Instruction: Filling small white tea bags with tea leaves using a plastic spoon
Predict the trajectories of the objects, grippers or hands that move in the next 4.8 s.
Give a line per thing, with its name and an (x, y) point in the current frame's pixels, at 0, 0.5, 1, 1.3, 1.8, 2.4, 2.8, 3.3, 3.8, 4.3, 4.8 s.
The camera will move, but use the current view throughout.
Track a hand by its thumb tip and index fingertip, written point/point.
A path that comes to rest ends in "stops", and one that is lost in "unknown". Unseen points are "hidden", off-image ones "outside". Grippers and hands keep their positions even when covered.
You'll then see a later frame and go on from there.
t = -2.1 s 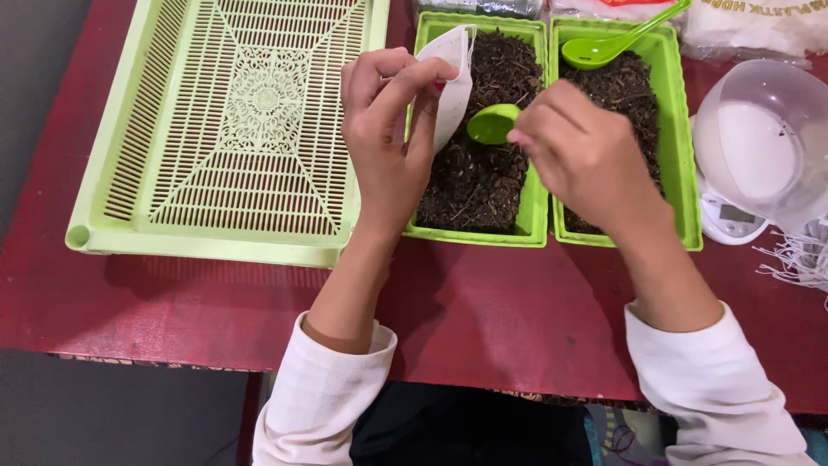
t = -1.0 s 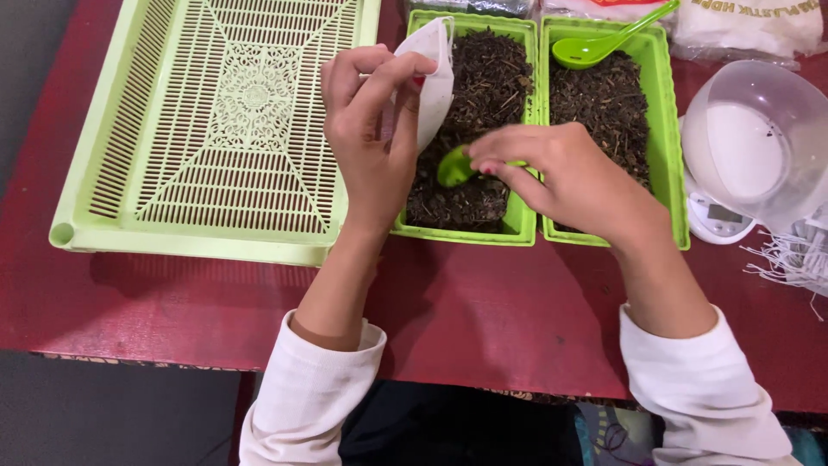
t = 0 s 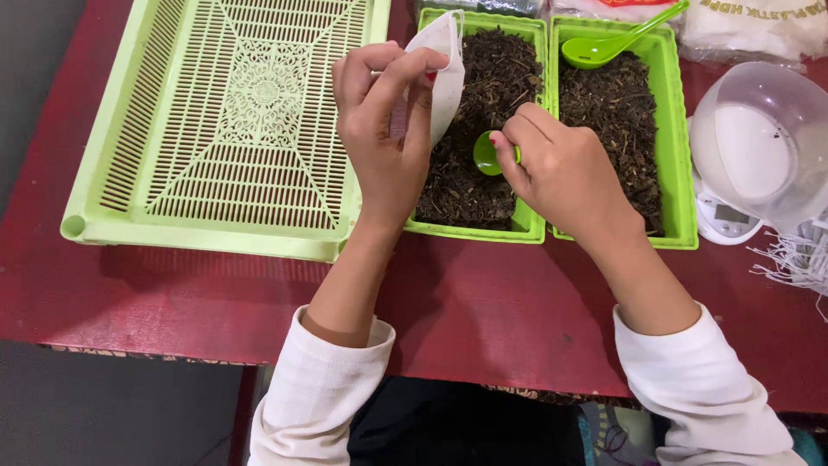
green plastic spoon: (495, 153) (498, 155) (508, 150) (531, 129) (532, 121) (520, 116) (530, 136) (508, 146) (533, 132) (657, 77) (648, 92)
small white tea bag: (440, 80) (446, 81) (453, 86) (452, 85) (435, 80) (430, 81) (431, 79) (429, 81) (433, 78) (501, 110) (523, 127)
left hand: (423, 69)/(439, 59) (427, 73)/(446, 64) (435, 78)/(454, 67) (434, 77)/(452, 69) (415, 76)/(433, 61) (409, 78)/(429, 60) (409, 78)/(426, 62) (407, 77)/(425, 60) (414, 76)/(435, 60) (485, 105)/(506, 113) (516, 123)/(533, 129)
right hand: (496, 134)/(516, 148) (494, 132)/(511, 149) (505, 119)/(510, 145) (543, 101)/(535, 127) (558, 96)/(534, 115) (538, 116)/(524, 130) (559, 106)/(538, 135) (516, 116)/(517, 146) (565, 86)/(544, 114) (776, 31)/(698, 63) (705, 105)/(655, 119)

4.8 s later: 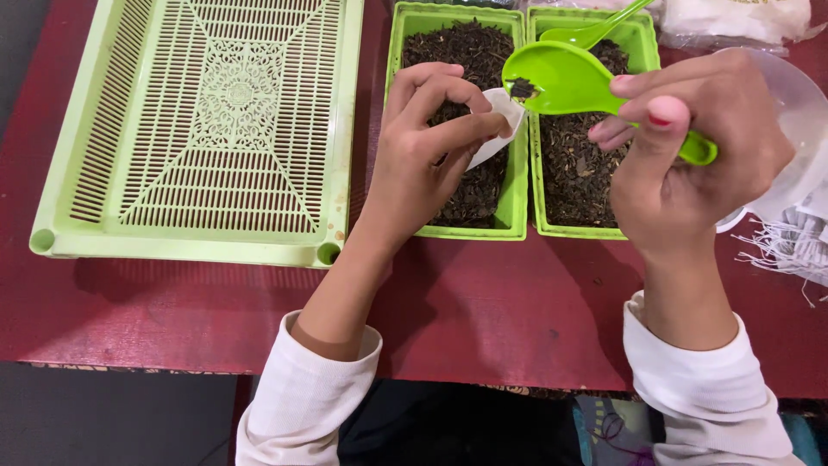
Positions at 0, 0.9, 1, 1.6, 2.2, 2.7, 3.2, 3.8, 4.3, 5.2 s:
green plastic spoon: (598, 91) (579, 85) (521, 132) (472, 184) stops
small white tea bag: (495, 124) (446, 100) (433, 108) (427, 100) (439, 111) (450, 118) (495, 80) (501, 56) (502, 76) (514, 100)
left hand: (488, 119)/(505, 125) (420, 81)/(435, 75) (406, 79)/(416, 69) (373, 79)/(387, 74) (385, 85)/(400, 78) (396, 89)/(413, 82) (463, 110)/(396, 11) (473, 115)/(473, 81) (460, 106)/(467, 100) (479, 121)/(486, 128)
right hand: (672, 98)/(626, 112) (649, 35)/(626, 49) (561, 86)/(542, 104) (482, 171)/(473, 134) (447, 180)/(454, 114) (447, 180)/(457, 144) (483, 137)/(474, 121) (506, 110)/(500, 95) (512, 107)/(510, 78) (530, 95)/(539, 92)

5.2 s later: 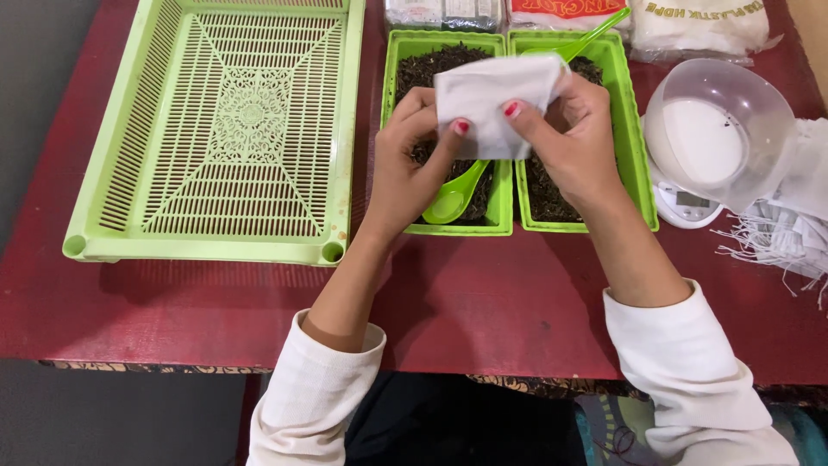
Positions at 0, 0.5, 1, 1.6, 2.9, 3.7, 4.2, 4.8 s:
small white tea bag: (495, 107) (558, 120) (752, 77) (739, 99) (755, 81) (755, 81) (722, 88) (779, 15)
left hand: (462, 124)/(470, 131) (502, 138)/(509, 143) (715, 112)/(732, 82) (718, 106)/(739, 84) (709, 93)/(714, 85) (704, 66)/(710, 63) (639, 26)/(646, 21) (697, 47)/outside
right hand: (508, 103)/(516, 100) (588, 99)/(591, 90) (794, 71)/(795, 56) (770, 95)/(783, 83) outside (798, 68)/(822, 36) (742, 67)/(745, 74) (775, 3)/(788, 3)

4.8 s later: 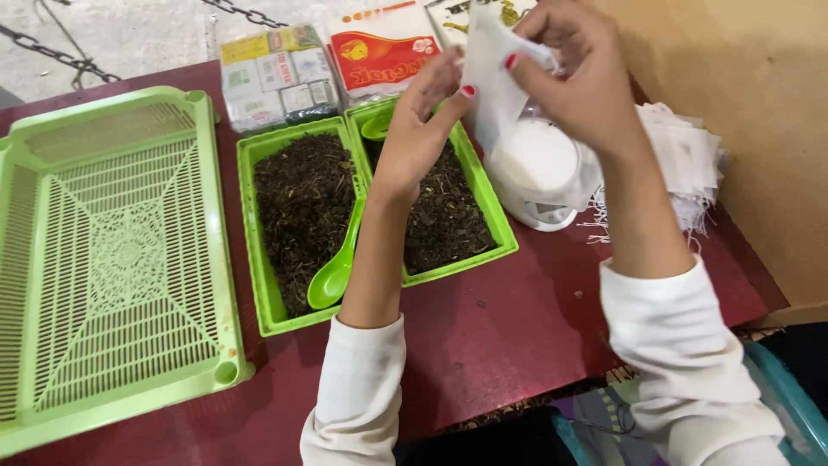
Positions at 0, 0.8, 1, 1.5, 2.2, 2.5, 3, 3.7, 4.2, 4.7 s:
small white tea bag: (498, 71) (314, 141) (295, 176) (145, 243) (183, 336) (171, 335) (183, 356) stops
left hand: (474, 96)/(460, 46) (278, 171)/(280, 162) (279, 211)/(269, 190) (126, 273)/(120, 264) (144, 348)/(154, 333) (124, 364)/(137, 344) (128, 385)/(141, 372) (262, 278)/(269, 266) (325, 224)/(326, 216) (343, 228)/(344, 222)
right hand: (509, 53)/(515, 51) (323, 149)/(323, 101) (300, 169)/(306, 156) (163, 247)/(165, 233) (191, 345)/(188, 336) (202, 330)/(193, 323) (214, 362)/(210, 347) (306, 245)/(300, 237) (395, 200)/(395, 197) (390, 210)/(389, 206)

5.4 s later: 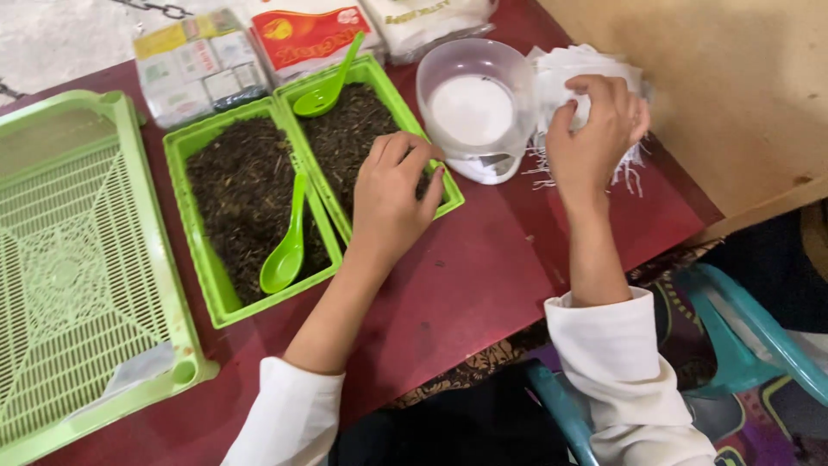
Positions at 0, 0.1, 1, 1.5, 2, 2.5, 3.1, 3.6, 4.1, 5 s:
small white tea bag: (569, 88) (569, 88) (589, 96) (424, 100) (232, 181) (230, 195) (233, 215) (252, 168) (253, 149) (242, 165)
left hand: (440, 169)/(440, 158) (468, 165)/(469, 155) (516, 165)/(525, 127) (425, 155)/(414, 123) (171, 199)/(189, 178) (157, 211)/(179, 191) (184, 211)/(209, 199) (125, 228)/(191, 175) (188, 209)/(200, 190) (197, 224)/(202, 182)
right hand: (572, 107)/(567, 90) (570, 125)/(580, 83) (594, 104)/(585, 102) (481, 65)/(480, 72) (307, 166)/(304, 150) (295, 187)/(288, 178) (285, 204)/(288, 229) (307, 184)/(290, 178) (298, 177)/(284, 168) (317, 202)/(305, 195)

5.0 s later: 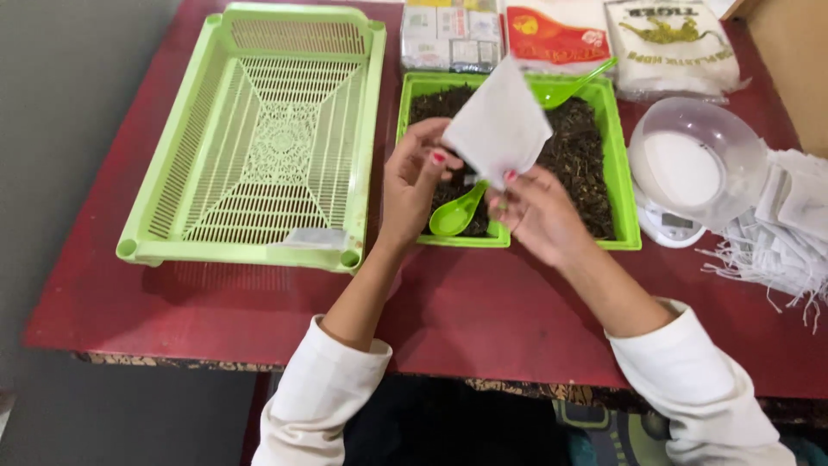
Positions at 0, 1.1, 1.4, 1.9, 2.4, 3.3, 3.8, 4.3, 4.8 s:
small white tea bag: (499, 124) (476, 160) (463, 164) (461, 155) (441, 156) (462, 159) (472, 165) (465, 155) (456, 149)
left hand: (440, 153)/(447, 122) (436, 141)/(445, 143) (428, 134)/(438, 135) (416, 132)/(428, 131) (389, 133)/(406, 137) (431, 142)/(431, 132) (480, 182)/(455, 115) (470, 170)/(442, 108) (465, 162)/(430, 105)
right hand: (508, 181)/(501, 171) (487, 191)/(477, 168) (486, 213)/(465, 204) (475, 210)/(467, 194) (490, 194)/(486, 190) (495, 199)/(486, 175) (490, 189)/(480, 179) (498, 175)/(497, 170) (504, 176)/(492, 169)

